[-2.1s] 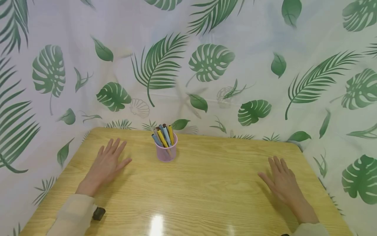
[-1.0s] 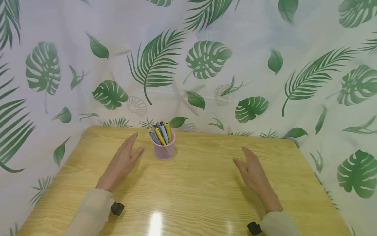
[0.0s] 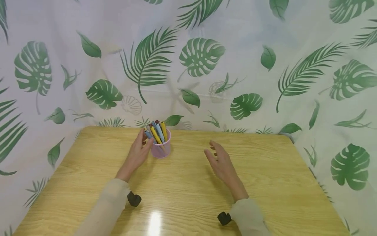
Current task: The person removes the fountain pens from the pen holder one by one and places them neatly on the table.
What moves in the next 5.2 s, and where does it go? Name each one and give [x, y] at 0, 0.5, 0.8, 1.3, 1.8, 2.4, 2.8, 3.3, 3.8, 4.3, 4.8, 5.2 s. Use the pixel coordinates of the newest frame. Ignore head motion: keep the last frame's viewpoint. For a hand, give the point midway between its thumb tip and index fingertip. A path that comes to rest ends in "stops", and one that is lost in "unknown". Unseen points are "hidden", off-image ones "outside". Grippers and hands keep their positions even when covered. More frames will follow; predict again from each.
pink mesh pen holder: [161, 147] [161, 147] [166, 152] [173, 161] [178, 169] stops
yellow fountain pen: [166, 134] [166, 134] [171, 139] [180, 147] [184, 151] [185, 153] [186, 156] [190, 151] [200, 143] [215, 140] [232, 140] [239, 140]
light blue fountain pen: [161, 135] [162, 135] [167, 140] [176, 148] [180, 155] stops
left hand: [158, 131] [163, 134] [166, 137] [174, 143] [178, 149] [178, 152] stops
right hand: [212, 143] [202, 146] [195, 147] [191, 146] [189, 146] [189, 148] [190, 149] [196, 142] [208, 135] [221, 132] [236, 130] [242, 131]

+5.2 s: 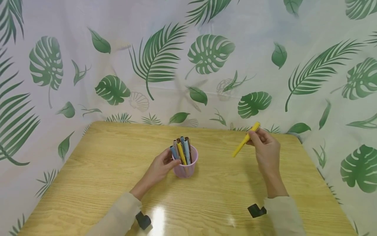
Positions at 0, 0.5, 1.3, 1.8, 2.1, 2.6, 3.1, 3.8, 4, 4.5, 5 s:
yellow fountain pen: [246, 139] [244, 144] [235, 154] [226, 161] [220, 163] [212, 167] [208, 169] [201, 169] stops
right hand: [250, 129] [247, 135] [238, 142] [229, 147] [224, 149] [215, 153] [211, 156] [212, 155] [211, 155] [209, 148] [203, 142]

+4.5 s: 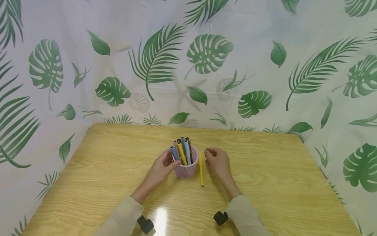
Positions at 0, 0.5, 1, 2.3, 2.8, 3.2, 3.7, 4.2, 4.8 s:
dark red fountain pen: [190, 152] [190, 152] [190, 152] [190, 152] [192, 150] [199, 144] [214, 139] [229, 139] [243, 144]
right hand: [209, 148] [203, 142] [198, 141] [192, 142] [197, 140] [207, 135] [224, 130] [237, 129] [249, 133]

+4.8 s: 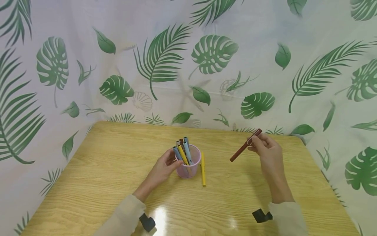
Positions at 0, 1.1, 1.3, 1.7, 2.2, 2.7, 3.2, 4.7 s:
dark red fountain pen: [246, 145] [246, 157] [243, 159] [238, 162] [228, 165] [221, 166] [216, 168] [213, 173]
right hand: [252, 134] [249, 143] [247, 145] [242, 147] [232, 149] [225, 149] [219, 152] [216, 155]

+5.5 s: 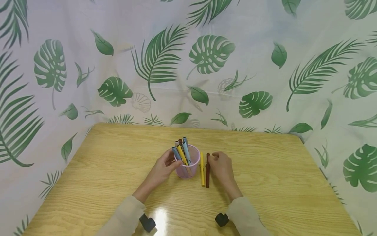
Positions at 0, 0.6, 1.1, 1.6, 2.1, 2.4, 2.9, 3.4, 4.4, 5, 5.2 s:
light blue fountain pen: [187, 153] [187, 153] [187, 153] [188, 154] [191, 154] [196, 152] [205, 147] [213, 143] [241, 145] [246, 150] [245, 153]
right hand: [215, 152] [205, 143] [196, 142] [191, 142] [195, 143] [201, 141] [214, 136] [224, 134] [250, 135] [253, 139] [251, 141]

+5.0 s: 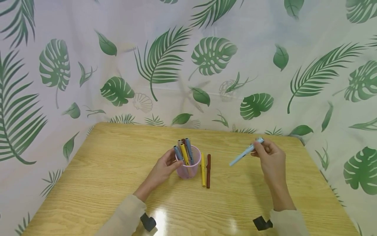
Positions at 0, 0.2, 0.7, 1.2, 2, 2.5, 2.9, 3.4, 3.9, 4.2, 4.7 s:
light blue fountain pen: [247, 151] [246, 154] [238, 161] [231, 168] [224, 173] [220, 173] [217, 172] stops
right hand: [253, 140] [252, 142] [244, 146] [237, 151] [229, 154] [223, 154] [221, 154] [220, 154] [219, 155] [220, 153] [218, 149]

